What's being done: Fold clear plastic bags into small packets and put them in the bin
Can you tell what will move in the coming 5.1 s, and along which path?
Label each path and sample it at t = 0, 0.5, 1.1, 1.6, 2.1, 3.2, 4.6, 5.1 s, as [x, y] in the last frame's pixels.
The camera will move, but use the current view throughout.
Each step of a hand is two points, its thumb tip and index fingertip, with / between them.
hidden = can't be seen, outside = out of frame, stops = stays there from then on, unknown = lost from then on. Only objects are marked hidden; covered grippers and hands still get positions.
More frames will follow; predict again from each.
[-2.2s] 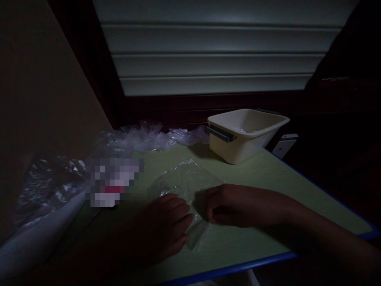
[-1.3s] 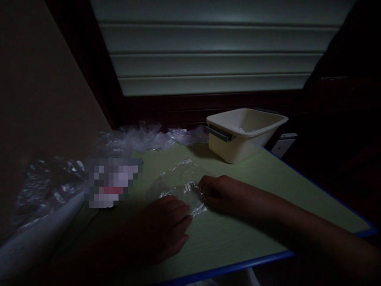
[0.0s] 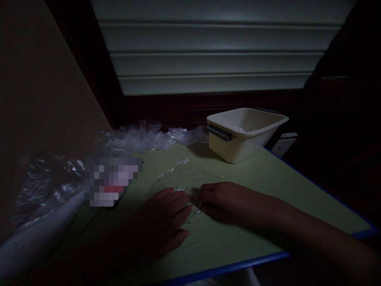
clear plastic bag: [185, 188] [185, 190] [186, 190] [186, 194] [188, 199] [192, 203] stops
left hand: [185, 227]/[192, 213] [173, 202]/[165, 209] [173, 207]/[166, 210] [171, 199]/[166, 204] [161, 186]/[160, 180] [161, 185]/[166, 177] [161, 183]/[163, 185] [160, 184]/[166, 187]
right hand: [203, 207]/[201, 213] [210, 191]/[207, 195] [207, 192]/[203, 193] [211, 189]/[204, 191] [208, 171]/[205, 173] [200, 166]/[199, 160] [203, 173]/[205, 173] [206, 172]/[204, 174]

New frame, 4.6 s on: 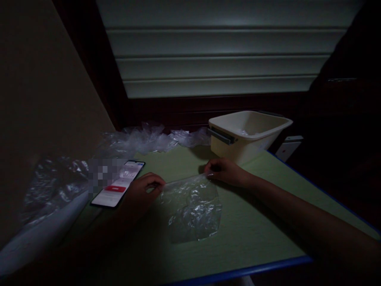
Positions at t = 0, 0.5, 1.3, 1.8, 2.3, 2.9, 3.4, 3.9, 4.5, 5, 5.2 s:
clear plastic bag: [191, 207] [191, 206] [191, 205] [194, 205] [190, 207] [192, 206] [194, 207] [193, 207] [190, 202] stops
left hand: [162, 185]/[165, 187] [161, 186]/[167, 189] [157, 192]/[166, 192] [158, 198]/[173, 196] [157, 198]/[172, 195] [156, 199]/[172, 196] [158, 196]/[171, 196] [168, 193]/[172, 179] [168, 190]/[170, 180] stops
right hand: [204, 176]/[207, 176] [207, 175]/[206, 177] [212, 174]/[205, 179] [208, 173]/[199, 169] [184, 215]/[177, 191] [214, 192]/[208, 191] [205, 184]/[201, 170] [206, 183]/[210, 182] [203, 179]/[203, 171] [207, 187]/[206, 178] [208, 185]/[209, 179]

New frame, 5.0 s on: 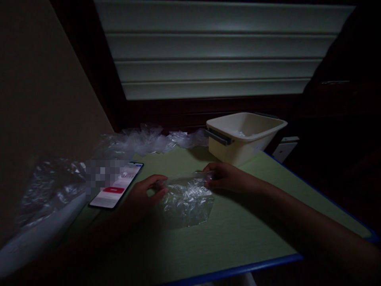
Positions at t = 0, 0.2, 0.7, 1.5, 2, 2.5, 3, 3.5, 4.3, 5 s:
clear plastic bag: [187, 200] [187, 200] [187, 199] [187, 200] [187, 200] [188, 200] [189, 201] [190, 206] [195, 210] [190, 215]
left hand: [166, 189]/[167, 181] [168, 189]/[166, 180] [169, 190]/[167, 191] [169, 190]/[167, 190] [169, 191]/[166, 193] [168, 192]/[167, 195] [166, 194]/[169, 194] [169, 196]/[174, 201] [171, 211]/[179, 210] [171, 221]/[182, 207]
right hand: [205, 187]/[204, 179] [206, 185]/[207, 179] [205, 184]/[209, 179] [205, 185]/[212, 183] [206, 189]/[207, 181] [207, 188]/[208, 179] [209, 186]/[210, 183] [219, 192]/[209, 192] [208, 193]/[201, 190] [199, 216]/[189, 196]

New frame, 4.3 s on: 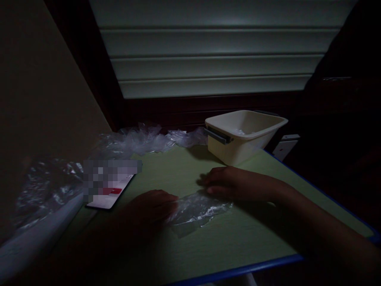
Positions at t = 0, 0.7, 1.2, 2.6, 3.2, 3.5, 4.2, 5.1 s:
clear plastic bag: [194, 211] [189, 215] [190, 214] [191, 201] [187, 201] [188, 202] [191, 200] [192, 202]
left hand: [169, 211]/[177, 210] [170, 221]/[181, 207] [162, 240]/[182, 225] [177, 283]/[189, 216] [181, 285]/[191, 215] outside/[191, 216] outside/[191, 215] outside/[191, 220]
right hand: [207, 193]/[200, 190] [197, 217]/[188, 196] [197, 216]/[188, 199] [197, 256]/[192, 196] [188, 261]/[182, 199] [193, 248]/[190, 197] [203, 194]/[207, 170] [201, 228]/[196, 190]

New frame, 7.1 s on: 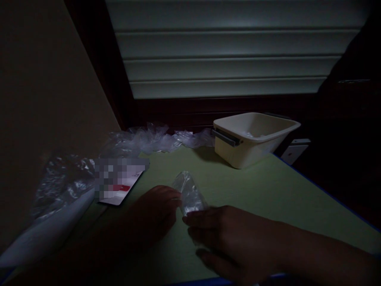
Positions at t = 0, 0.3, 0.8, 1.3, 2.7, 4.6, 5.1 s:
clear plastic bag: [192, 202] [188, 203] [189, 205] [189, 204] [190, 210] [188, 199] [189, 200]
left hand: [173, 208]/[183, 205] [182, 215]/[191, 198] [187, 205]/[194, 190] [183, 194]/[187, 179] [182, 192]/[186, 176] [185, 221]/[185, 225] [188, 220]/[185, 226]
right hand: [203, 263]/[196, 253] [196, 265]/[175, 239] [195, 265]/[173, 238] [197, 265]/[175, 237] [208, 215]/[199, 220] [209, 220]/[197, 215] [206, 219]/[197, 219]

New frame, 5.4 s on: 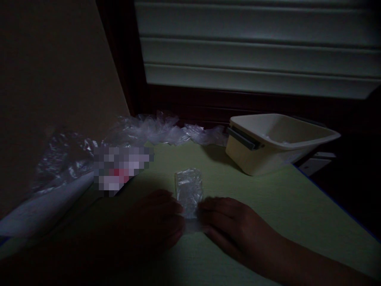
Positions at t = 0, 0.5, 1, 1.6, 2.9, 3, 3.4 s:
clear plastic bag: [190, 200] [190, 197] [190, 197] [190, 196] [193, 193] stops
left hand: [186, 227]/[180, 232] [183, 221]/[182, 228] [184, 206]/[176, 216] [188, 211]/[185, 217] [182, 219]/[188, 208] [179, 209]/[186, 208] [177, 205]/[184, 210]
right hand: [205, 227]/[199, 226] [201, 223]/[201, 227] [203, 213]/[203, 209] [202, 213]/[194, 216] [206, 221]/[199, 222] [206, 222]/[199, 224] [207, 216]/[199, 217]

